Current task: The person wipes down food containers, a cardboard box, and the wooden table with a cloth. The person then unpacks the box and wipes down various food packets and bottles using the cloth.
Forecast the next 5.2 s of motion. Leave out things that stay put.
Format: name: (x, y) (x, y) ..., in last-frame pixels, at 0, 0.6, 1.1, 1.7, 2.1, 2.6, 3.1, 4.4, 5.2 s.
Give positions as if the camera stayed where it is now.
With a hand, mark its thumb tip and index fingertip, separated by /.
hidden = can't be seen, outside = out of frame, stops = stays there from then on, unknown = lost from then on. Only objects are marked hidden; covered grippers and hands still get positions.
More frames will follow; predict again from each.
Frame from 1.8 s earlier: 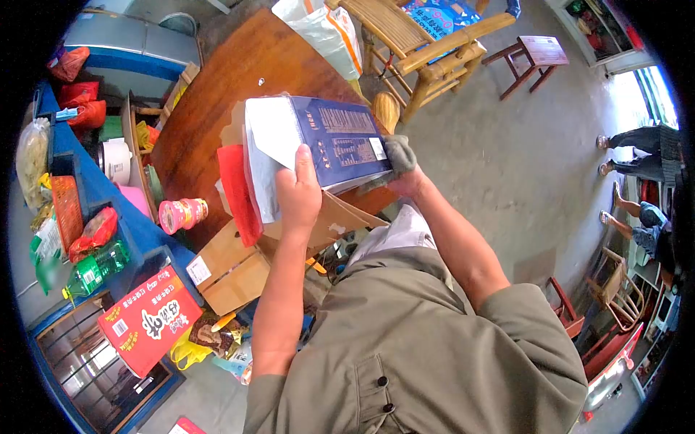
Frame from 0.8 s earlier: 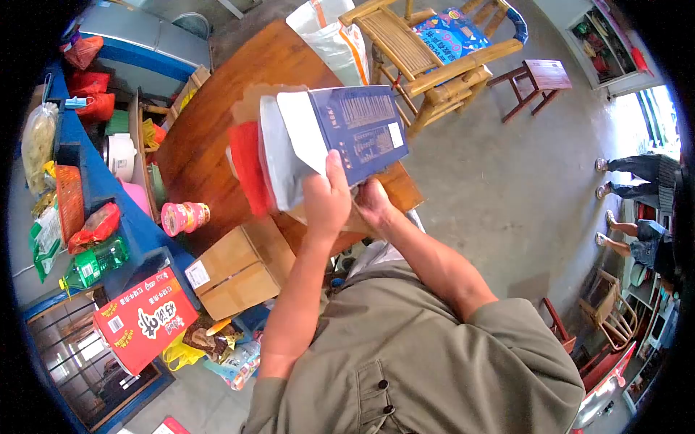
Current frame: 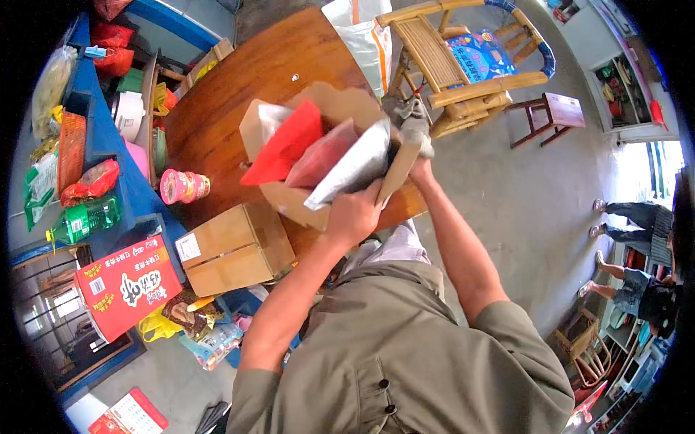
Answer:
blue and white milk carton box with packets: (326, 157) (300, 176) (305, 177) (292, 180) (284, 190) (299, 199) (297, 182) (311, 173) (320, 171)
gray-green cloth: (414, 126) (391, 185) (367, 141) (363, 170) (363, 102) (274, 196) (261, 178) (316, 235) (266, 101)
left hand: (383, 198)/(383, 185) (303, 250)/(304, 229) (274, 234)/(276, 228) (316, 232)/(307, 204) (315, 236)/(301, 210) (325, 241)/(311, 222) (329, 241)/(316, 221) (336, 246)/(298, 225) (333, 236)/(303, 215)
right hand: (394, 154)/(395, 144) (383, 180)/(378, 181) (362, 163)/(359, 154) (365, 162)/(362, 160) (366, 117)/(366, 108) (289, 188)/(264, 179) (281, 196)/(266, 183) (351, 238)/(334, 238) (273, 79)/(274, 75)

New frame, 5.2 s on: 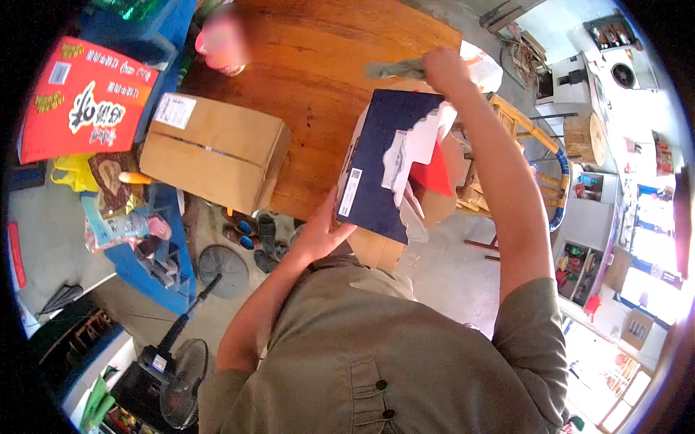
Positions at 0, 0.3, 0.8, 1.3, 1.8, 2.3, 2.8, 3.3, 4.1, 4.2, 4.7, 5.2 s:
blue and white milk carton box with packets: (396, 168) (395, 165) (362, 164) (349, 148) (346, 110) (320, 58) outside outside stops
gray-green cloth: (400, 71) (445, 80) (445, 103) (445, 127) (405, 194) (414, 174) (422, 113) (433, 81) (406, 23) (378, 23) (372, 112) (401, 205)
left hand: (354, 224)/(338, 184) (357, 206)/(347, 178) (337, 213)/(339, 212) (312, 209)/(311, 191) (319, 173)/(335, 172) (310, 105)/(320, 108) (302, 1)/outside outside (360, 67)/(347, 50) (359, 64)/(345, 48) (364, 83)/(359, 75) (389, 194)/(391, 172)
right hand: (429, 67)/(428, 64) (455, 86)/(448, 85) (422, 122)/(409, 121) (447, 109)/(429, 103) (423, 165)/(399, 158) (396, 188)/(407, 177) (415, 106)/(426, 100) (428, 72)/(438, 66) (395, 22)/(398, 14) (367, 28)/(366, 16) (353, 135)/(347, 122) (403, 229)/(403, 216)

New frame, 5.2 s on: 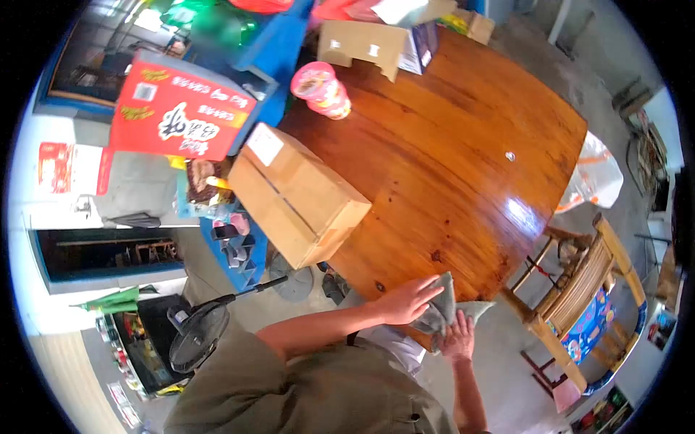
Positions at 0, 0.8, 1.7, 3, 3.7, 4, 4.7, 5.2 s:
gray-green cloth: (451, 312) (408, 233) (281, 203) (382, 313) (444, 301) (444, 262) (439, 273) (418, 288)
green soda bottle with yellow cap and handle: (212, 20) (212, 20) (212, 20) (198, 99) (407, 268) (413, 274) (399, 277) (374, 272)
left hand: (429, 307)/(441, 287) (175, 197)/(170, 184) (108, 123)/(101, 100) (98, 93)/(102, 77) (403, 321)/(429, 303) (406, 307)/(432, 285) (389, 322)/(435, 293) (370, 315)/(383, 294)
right hand: (439, 336)/(447, 324) (394, 237)/(408, 223) (270, 231)/(276, 211) (423, 344)/(407, 298) (419, 316)/(440, 294) (450, 272)/(435, 262) (426, 267)/(428, 245) (391, 308)/(399, 293)

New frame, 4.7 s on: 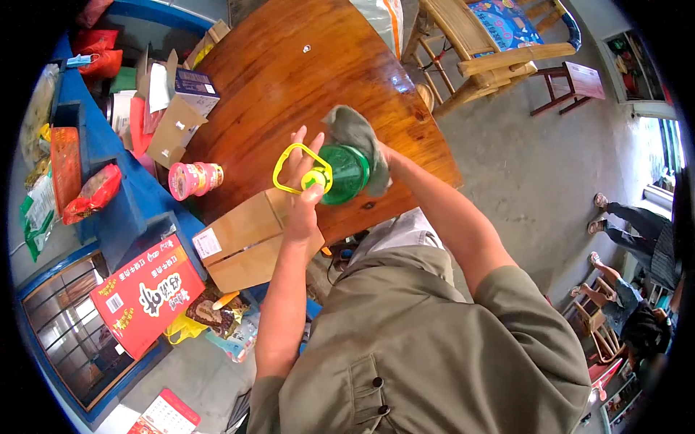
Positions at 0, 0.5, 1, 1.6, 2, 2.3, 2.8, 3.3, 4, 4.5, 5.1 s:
gray-green cloth: (361, 141) (325, 153) (382, 159) (344, 149) (386, 169) (324, 143) (348, 165) (298, 196) (355, 154) (306, 164) (358, 182)
green soda bottle with yellow cap and handle: (337, 175) (325, 196) (346, 180) (356, 188) (350, 184) (334, 196) (327, 192) (302, 215) (338, 187) (335, 201) (348, 232)
left hand: (322, 184)/(322, 135) (317, 202)/(303, 182) (353, 188)/(333, 176) (352, 200)/(350, 181) (337, 202)/(328, 184) (324, 199)/(312, 180) (312, 207)/(279, 183) (320, 207)/(292, 184) (331, 209)/(311, 193) (330, 201)/(305, 190) (341, 253)/(318, 253)
right hand: (345, 150)/(333, 142) (332, 184)/(327, 173) (368, 192)/(362, 160) (345, 173)/(336, 161) (361, 160)/(356, 156) (341, 191)/(328, 173) (339, 185)/(331, 154) (305, 215)/(286, 192) (339, 180)/(330, 161) (328, 199)/(306, 175) (347, 181)/(340, 181)

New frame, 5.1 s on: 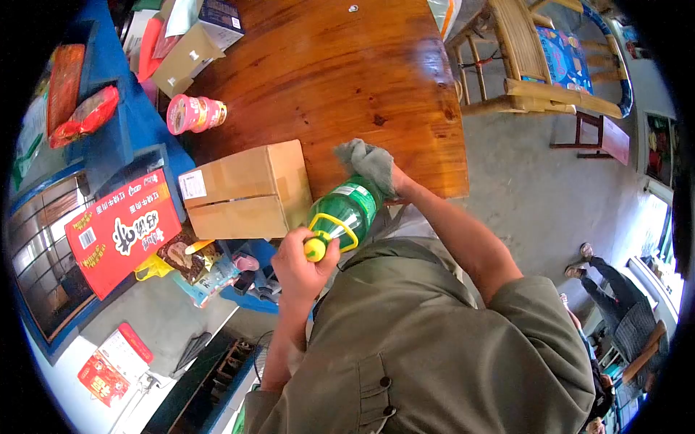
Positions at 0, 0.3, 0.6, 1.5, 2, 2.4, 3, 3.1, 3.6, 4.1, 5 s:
gray-green cloth: (367, 163) (371, 166) (386, 173) (408, 170) (435, 161) (434, 150) (368, 114) (364, 108) (340, 79) (317, 53) (441, 151)
green soda bottle with yellow cap and handle: (345, 215) (348, 209) (354, 212) (384, 207) (417, 195) (414, 183) (331, 142) (311, 136) (275, 109) (293, 109) (336, 112)
left hand: (336, 240)/(311, 234) (348, 223)/(335, 217) (331, 235)/(320, 231) (393, 253)/(382, 242) (453, 257)/(431, 220) (433, 219)/(420, 204) (339, 176)/(311, 163) (299, 155)/(272, 145) (239, 123)/(214, 120) (250, 121)/(230, 116) (320, 102)/(296, 100)
right hand: (357, 158)/(349, 156) (356, 158)/(353, 156) (373, 186)/(367, 172) (399, 157)/(387, 161) (430, 148)/(419, 154) (427, 138)/(413, 143) (383, 118)/(373, 124) (372, 114)/(362, 120) (337, 96)/(329, 103) (321, 69)/(325, 64) (463, 171)/(451, 159)

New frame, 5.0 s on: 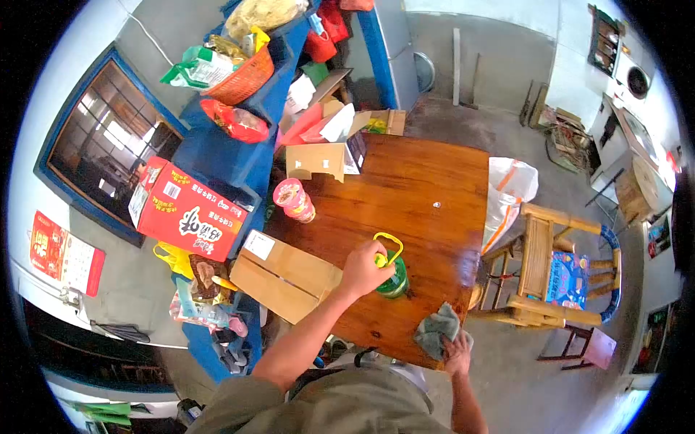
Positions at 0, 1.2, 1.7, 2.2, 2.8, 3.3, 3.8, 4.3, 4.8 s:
gray-green cloth: (440, 331) (522, 432) outside (645, 357) (651, 232) (645, 170) (606, 114) (541, 73) (489, 40)
left hand: (393, 264)/(383, 255) (483, 392)/(495, 380) (576, 373)/(582, 355) (615, 309)/(606, 308) (618, 284)/(608, 289) (620, 222)/(610, 223) (583, 164)/(576, 166) (545, 138)/(537, 146) (497, 98)/(491, 106)
right hand: (449, 350)/(445, 338) (516, 424)/(527, 419) (585, 429)/(590, 426) (643, 347)/(646, 340) (652, 229)/(650, 224) (642, 169)/(638, 167) (604, 106)/(603, 102) (537, 61)/(530, 69) (478, 31)/(479, 37)

